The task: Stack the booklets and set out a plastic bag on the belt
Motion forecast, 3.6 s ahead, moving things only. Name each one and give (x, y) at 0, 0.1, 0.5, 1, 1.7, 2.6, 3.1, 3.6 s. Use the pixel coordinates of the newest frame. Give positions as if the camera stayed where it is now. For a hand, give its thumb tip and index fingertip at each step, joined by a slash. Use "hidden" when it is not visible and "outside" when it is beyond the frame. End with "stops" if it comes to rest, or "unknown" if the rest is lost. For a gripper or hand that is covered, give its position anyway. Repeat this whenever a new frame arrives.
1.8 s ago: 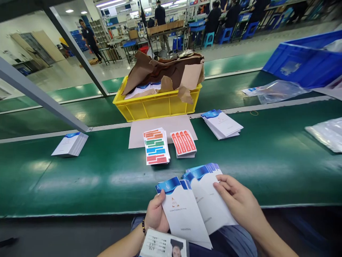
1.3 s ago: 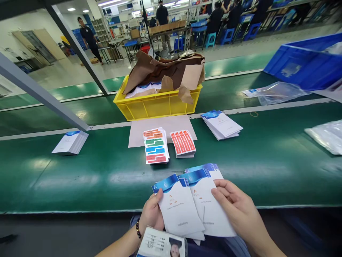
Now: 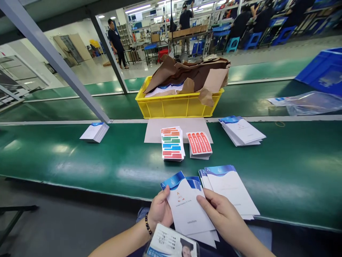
stack of white and blue booklets: (230, 190) (230, 190) (230, 190) (227, 198) (230, 188) (220, 194) (201, 203) (224, 181)
left hand: (170, 185)/(183, 185) (170, 185)/(184, 185) (170, 184)/(187, 186) (169, 184)/(185, 185) (173, 189)/(185, 187) (190, 196)/(207, 218) (218, 215)/(216, 191) (221, 192)/(213, 162)
right hand: (196, 196)/(194, 205) (197, 195)/(190, 199) (199, 193)/(197, 207) (233, 181)/(234, 168) (200, 196)/(214, 212) (226, 182)/(225, 172) (210, 217)/(223, 183) (224, 191)/(236, 169)

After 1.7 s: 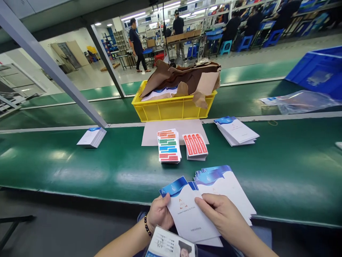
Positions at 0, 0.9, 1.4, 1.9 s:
stack of white and blue booklets: (226, 188) (217, 195) (199, 205) (220, 181)
left hand: (170, 192)/(182, 190) (187, 198)/(205, 219) (215, 217)/(213, 192) (217, 192)/(208, 162)
right hand: (196, 198)/(211, 213) (223, 183)/(222, 172) (207, 219)/(220, 184) (220, 192)/(231, 169)

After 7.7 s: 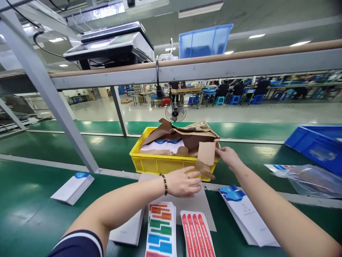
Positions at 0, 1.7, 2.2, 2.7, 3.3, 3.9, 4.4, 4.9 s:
clear plastic bag pack: hidden hidden hidden (196, 146) outside hidden outside outside
left hand: (194, 194)/(199, 185) (191, 149)/(192, 149) (191, 150)/(191, 150) (189, 149)/(189, 148) (208, 206)/(234, 215) outside outside unknown

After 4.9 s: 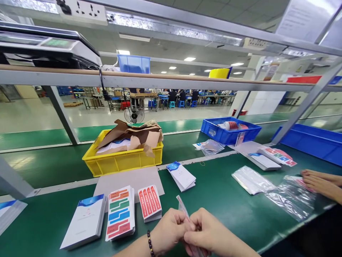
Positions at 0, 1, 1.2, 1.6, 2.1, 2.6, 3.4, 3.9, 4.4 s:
clear plastic bag pack: (190, 227) (190, 216) (202, 214) (195, 216) (189, 217) (186, 235) outside outside outside
left hand: (198, 222)/(198, 237) (171, 209)/(183, 221) (173, 216)/(190, 216) (173, 210)/(175, 195) (175, 208)/(175, 200) (156, 206)/(164, 210) outside outside outside
right hand: (189, 237)/(191, 251) (197, 195)/(202, 213) (216, 189)/(217, 205) (216, 204)/(209, 196) (204, 218)/(199, 210) (202, 229)/(196, 226) outside outside outside

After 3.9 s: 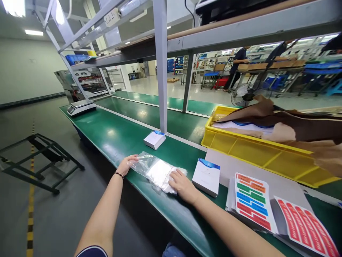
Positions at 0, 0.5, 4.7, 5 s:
clear plastic bag pack: (158, 171) (165, 176) (209, 173) (209, 173)
left hand: (139, 162)/(139, 161) (136, 161)/(135, 152) unknown
right hand: (172, 182)/(171, 184) (179, 188)/(175, 179) (305, 256)/(300, 239) outside/(266, 254)

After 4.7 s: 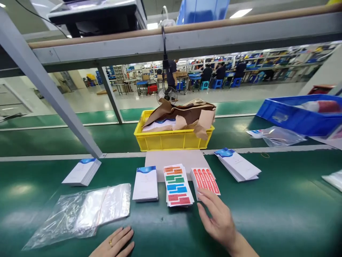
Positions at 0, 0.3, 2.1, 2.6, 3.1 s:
right hand: (203, 204)/(197, 195) (199, 224)/(193, 217) (214, 130)/(228, 126) unknown

